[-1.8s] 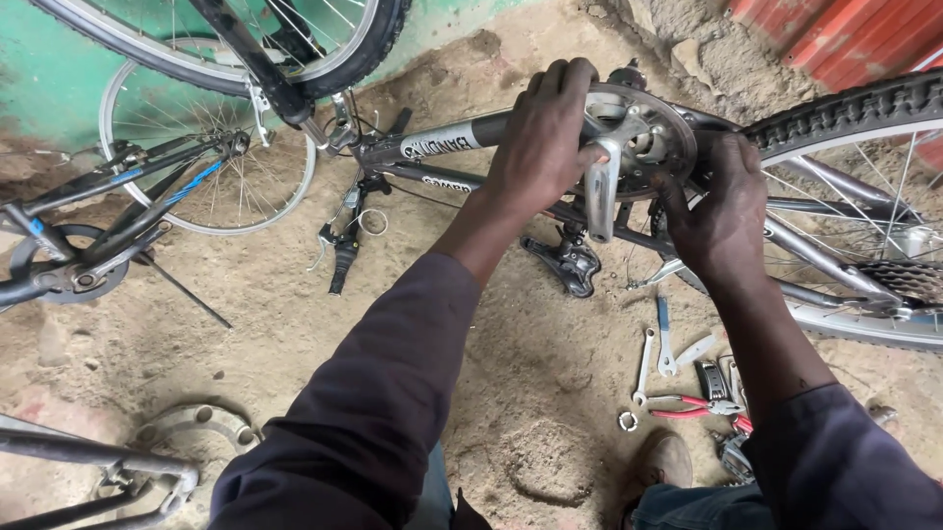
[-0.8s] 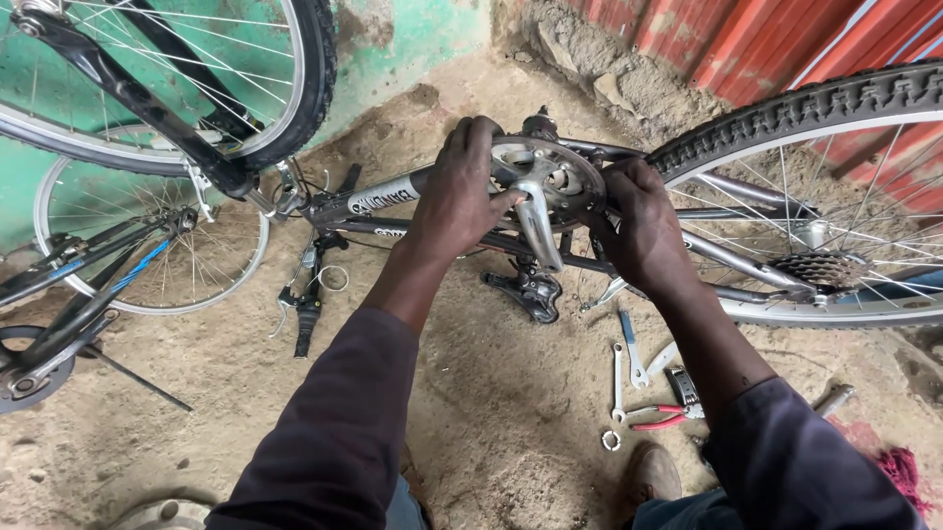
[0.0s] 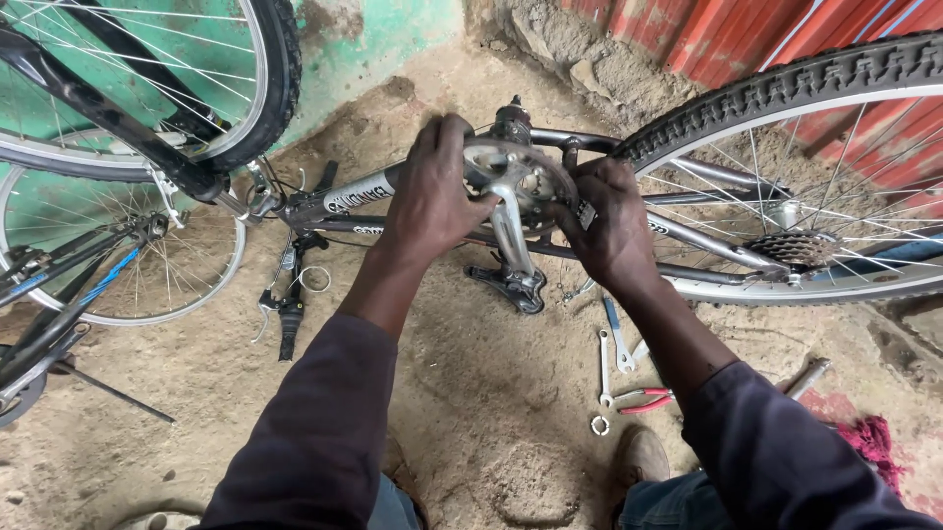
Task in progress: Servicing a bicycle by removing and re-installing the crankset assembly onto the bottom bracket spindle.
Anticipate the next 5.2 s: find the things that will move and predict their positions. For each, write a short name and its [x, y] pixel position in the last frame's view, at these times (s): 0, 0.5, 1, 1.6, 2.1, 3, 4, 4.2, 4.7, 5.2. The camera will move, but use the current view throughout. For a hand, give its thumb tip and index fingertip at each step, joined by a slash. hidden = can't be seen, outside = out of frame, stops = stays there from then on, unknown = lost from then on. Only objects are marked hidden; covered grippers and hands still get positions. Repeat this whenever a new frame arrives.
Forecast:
crankset with chainrings and silver crank arm: [511, 187] [453, 234] [474, 295] [493, 342] [497, 344] [497, 329] [495, 263] [461, 230] [494, 280] [494, 285]
left hand: [486, 191]/[466, 133] [447, 242]/[399, 182] [402, 180]/[420, 193] [492, 196]/[490, 204] [498, 187]/[513, 198] [467, 227]/[451, 236] [481, 242]/[457, 254] [389, 139]/[404, 180] [462, 236]/[454, 234] [495, 264]/[458, 250]
right hand: [544, 207]/[569, 203] [498, 323]/[508, 295] [559, 305]/[560, 285] [562, 315]/[571, 310] [567, 320]/[578, 316] [562, 315]/[574, 302] [551, 296]/[563, 282] [538, 282]/[549, 266] [571, 316]/[578, 289] [574, 306]/[578, 282]

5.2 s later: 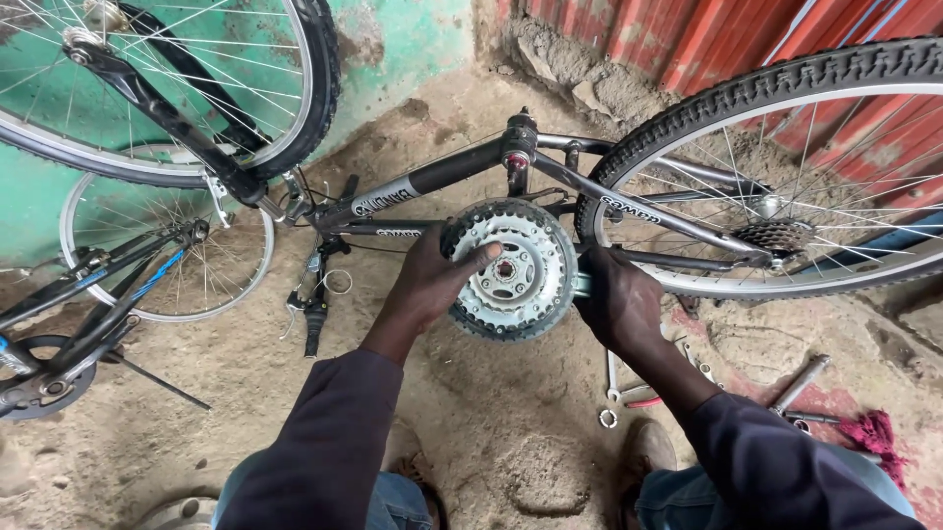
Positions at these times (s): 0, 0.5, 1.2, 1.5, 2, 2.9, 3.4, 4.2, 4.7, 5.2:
crankset with chainrings and silver crank arm: [507, 269] [506, 277] [506, 269] [502, 292] [494, 265] [439, 246] [437, 246] [683, 343] [699, 329] [699, 329]
left hand: [509, 243]/[474, 237] [528, 258]/[478, 236] [489, 269]/[450, 223] [507, 288]/[446, 249] [395, 224]/[424, 250] [437, 223]/[462, 248] [438, 240]/[447, 257] [481, 293]/[478, 286] [560, 262]/[568, 286] [569, 257]/[573, 289]
right hand: [580, 292]/[584, 269] [578, 298]/[582, 278] [573, 302]/[578, 282] [568, 312]/[571, 295] [535, 314]/[556, 322] [557, 208]/[551, 206] [478, 306]/[490, 305] [743, 389]/[745, 372] unknown

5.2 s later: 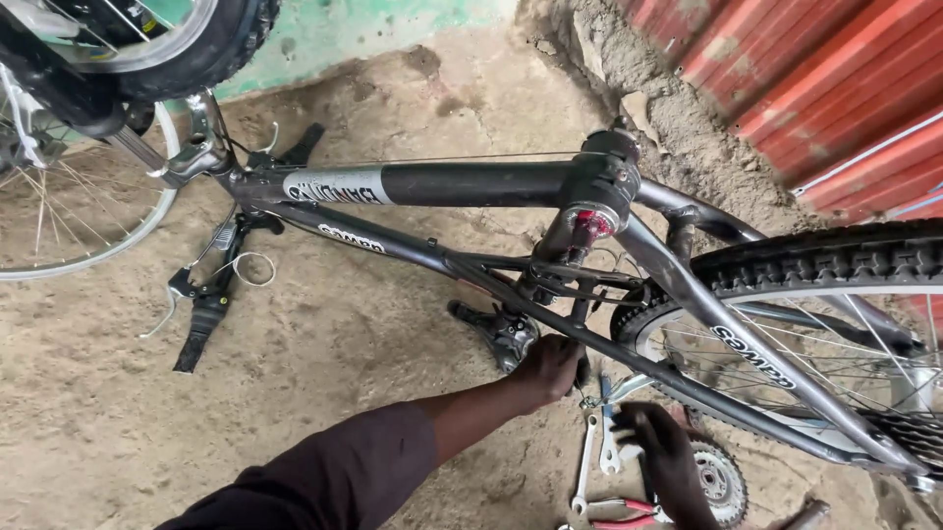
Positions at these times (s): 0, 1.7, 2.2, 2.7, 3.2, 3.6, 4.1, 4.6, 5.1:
dark grey Dawes Bandit bicycle: [523, 221] [523, 221] [523, 221] [523, 221] [512, 273] [534, 267] [563, 236] [544, 256] [538, 267]
left hand: [584, 340]/[578, 387] [602, 283]/[623, 271] [627, 338]/[633, 330] [466, 385]/[438, 387] [340, 187]/[366, 195] [419, 198]/[427, 224] [412, 164]/[431, 190] [358, 164]/[380, 195] [356, 182]/[383, 200]

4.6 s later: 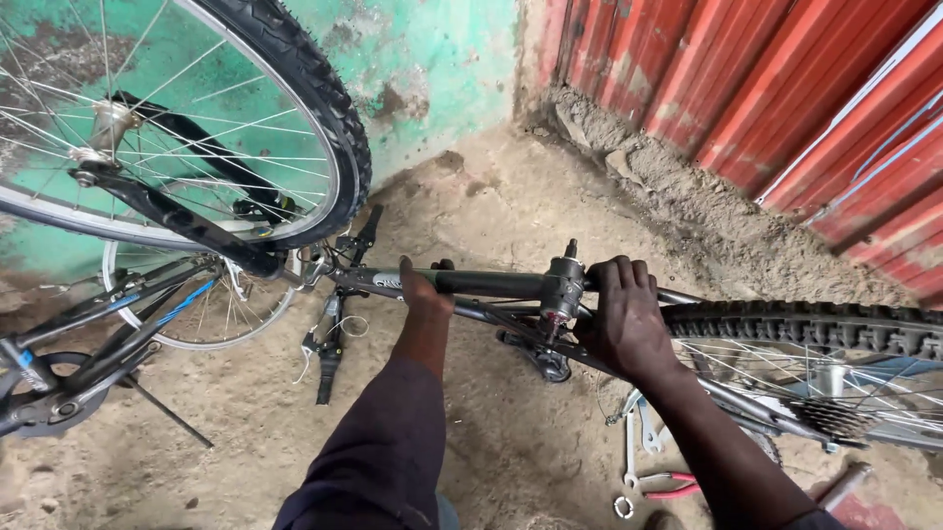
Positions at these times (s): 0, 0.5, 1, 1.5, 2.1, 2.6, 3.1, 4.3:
dark grey Dawes Bandit bicycle: [523, 297] [523, 304] [510, 308] [515, 309] [531, 323] [550, 354] [536, 405] [585, 377]
left hand: [402, 255]/[420, 271] [402, 267]/[423, 274] [399, 278]/[423, 276] [418, 275]/[435, 278] [419, 274]/[421, 294] [420, 284]/[418, 298] [397, 297]/[407, 295] [222, 211]/[244, 195]
right hand: [608, 287]/[617, 261] [597, 339]/[603, 294] [583, 291]/[588, 251] [562, 294]/[590, 256] [606, 269]/[616, 276] [626, 328]/[654, 329] [681, 402]/[672, 412] [899, 286]/[903, 269]

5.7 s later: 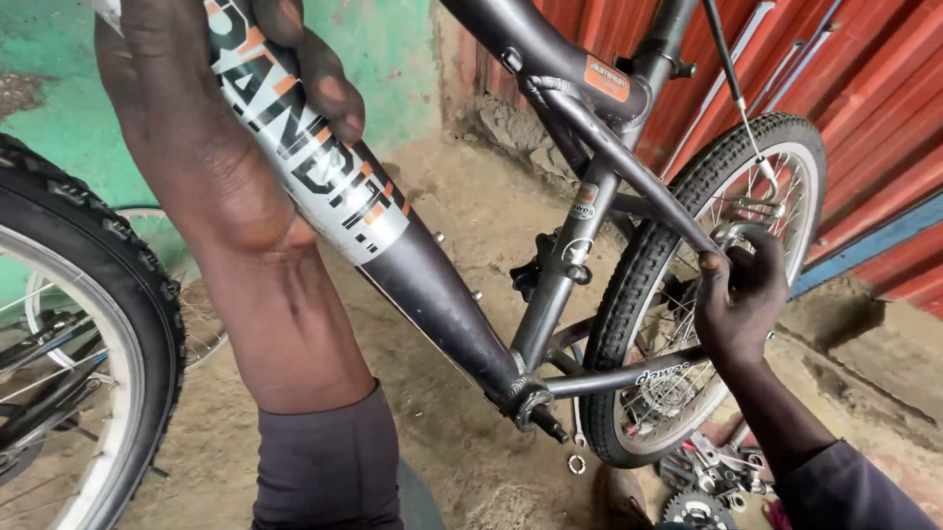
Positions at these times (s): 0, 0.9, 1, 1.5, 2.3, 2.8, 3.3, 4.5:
dark grey Dawes Bandit bicycle: [516, 272] [576, 276] [578, 274] [585, 250] [517, 230] [510, 237] [467, 235] [468, 240]
left hand: outside [407, 14]/[446, 22] [404, 13]/[439, 26] [401, 44]/[440, 66] [339, 174]/[352, 143] [357, 155]/[370, 160] [352, 171]/[360, 184] [299, 240]/[259, 229]
right hand: [708, 246]/[733, 232] [758, 280]/[794, 269] [765, 281]/[799, 270] [821, 257]/[849, 275] [629, 272]/[660, 258] [624, 290]/[646, 264] [481, 241]/[501, 179] [483, 211]/[495, 188]

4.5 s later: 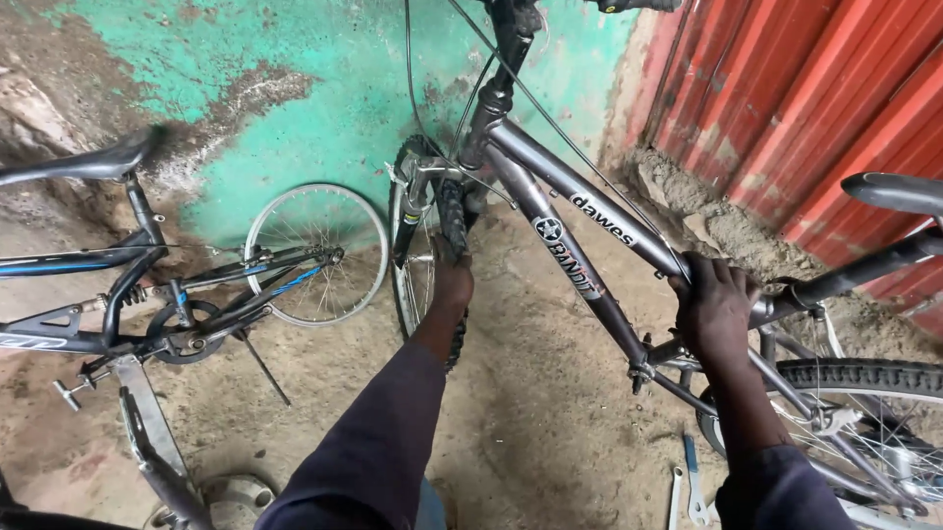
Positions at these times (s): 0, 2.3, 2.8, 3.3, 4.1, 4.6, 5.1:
dark grey Dawes Bandit bicycle: [637, 302] [673, 298] [647, 297] [651, 297] [663, 292] stops
right hand: [666, 277]/[686, 255] [809, 257]/[792, 260] [808, 259]/[784, 260] [807, 262]/[784, 255] [808, 291]/[835, 291] [753, 383]/[755, 366] [786, 419]/[797, 392]

